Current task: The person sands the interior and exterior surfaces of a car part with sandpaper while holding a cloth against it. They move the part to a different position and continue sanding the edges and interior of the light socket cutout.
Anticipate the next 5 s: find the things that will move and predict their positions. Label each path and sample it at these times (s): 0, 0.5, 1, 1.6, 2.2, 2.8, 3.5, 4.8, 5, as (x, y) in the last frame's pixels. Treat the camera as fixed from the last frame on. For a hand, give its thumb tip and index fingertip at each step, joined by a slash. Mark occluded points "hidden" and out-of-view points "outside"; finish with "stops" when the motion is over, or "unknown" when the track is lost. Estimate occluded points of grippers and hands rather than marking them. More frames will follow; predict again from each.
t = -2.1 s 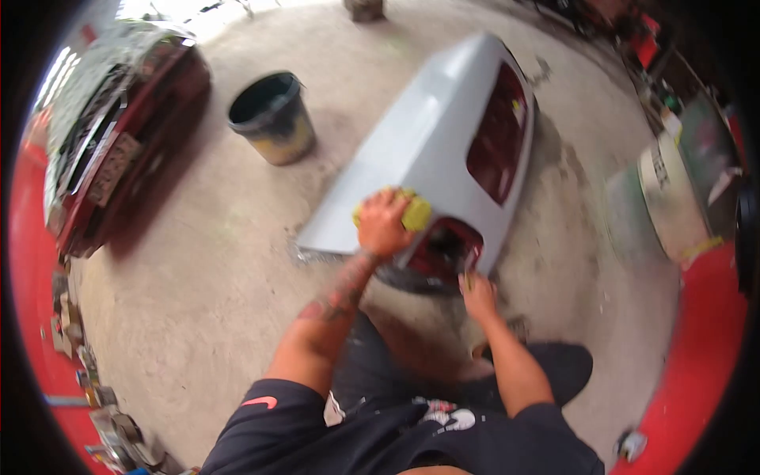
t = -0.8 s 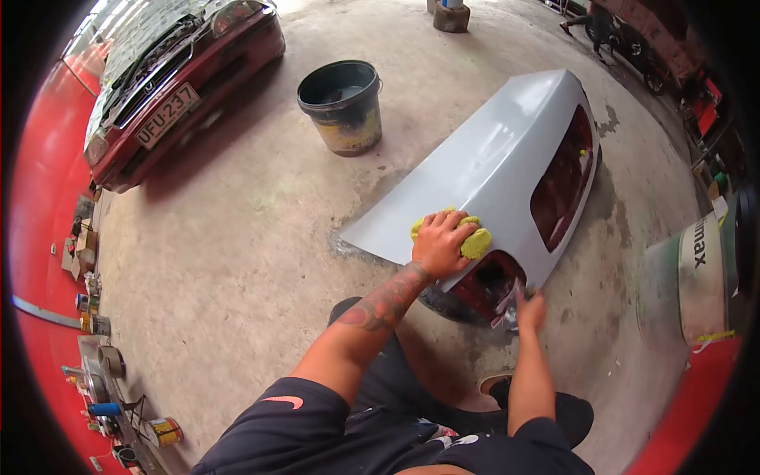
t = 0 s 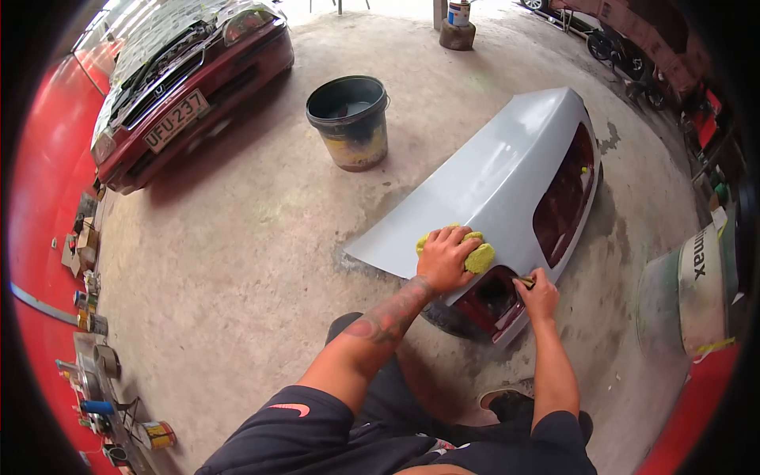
dark gray sandpaper: (526, 281) (523, 285) (516, 273) (525, 280) (532, 320) (511, 297) (513, 297) (511, 288) hidden
right hand: (519, 283)/(532, 283) (514, 283)/(528, 282) (510, 275)/(522, 272) (514, 272)/(530, 269) (539, 316)/(537, 311) (497, 306)/(514, 295) (498, 307)/(513, 295) (491, 301)/(505, 281) (488, 298)/(500, 275)

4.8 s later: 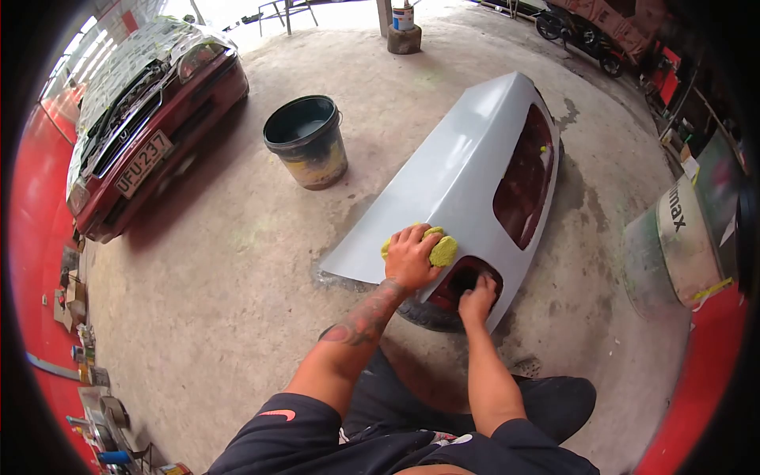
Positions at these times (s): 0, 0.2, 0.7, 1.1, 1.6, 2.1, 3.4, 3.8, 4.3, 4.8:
dark gray sandpaper: (484, 275) hidden hidden hidden (447, 283) hidden hidden (447, 287) (469, 284) (488, 281)
right hand: (467, 292)/(478, 270) (463, 289)/(470, 265) (458, 290)/(454, 269) (457, 293)/(449, 277) (456, 295)/(448, 282) (454, 295)/(448, 281) (456, 283)/(455, 268) (452, 296)/(450, 279) (470, 280)/(473, 265) (477, 288)/(484, 276)

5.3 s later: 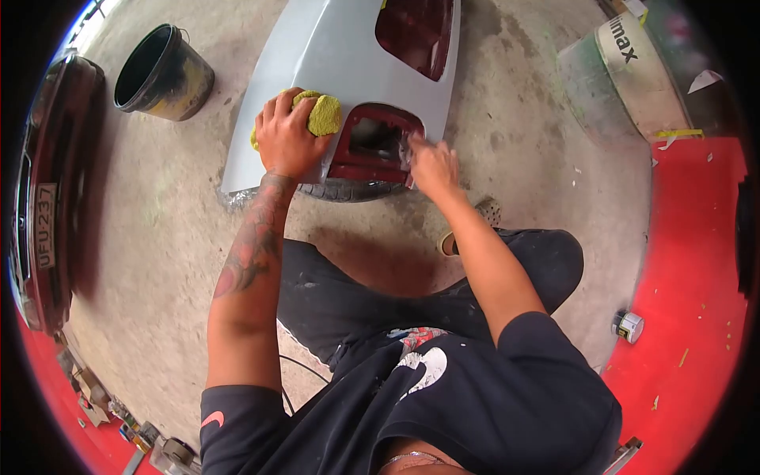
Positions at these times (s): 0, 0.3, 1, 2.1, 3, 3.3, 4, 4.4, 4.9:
dark gray sandpaper: (407, 152) (413, 159) (412, 154) (420, 185) (414, 199) (415, 185) (428, 130) stops
right hand: (413, 169)/(410, 153) (426, 171)/(414, 153) (441, 164)/(420, 149) (419, 160)/(424, 164) (416, 172)/(422, 173) (418, 163)/(425, 164) (422, 127)/(430, 123) (424, 128)/(431, 124) (422, 121)/(427, 118)

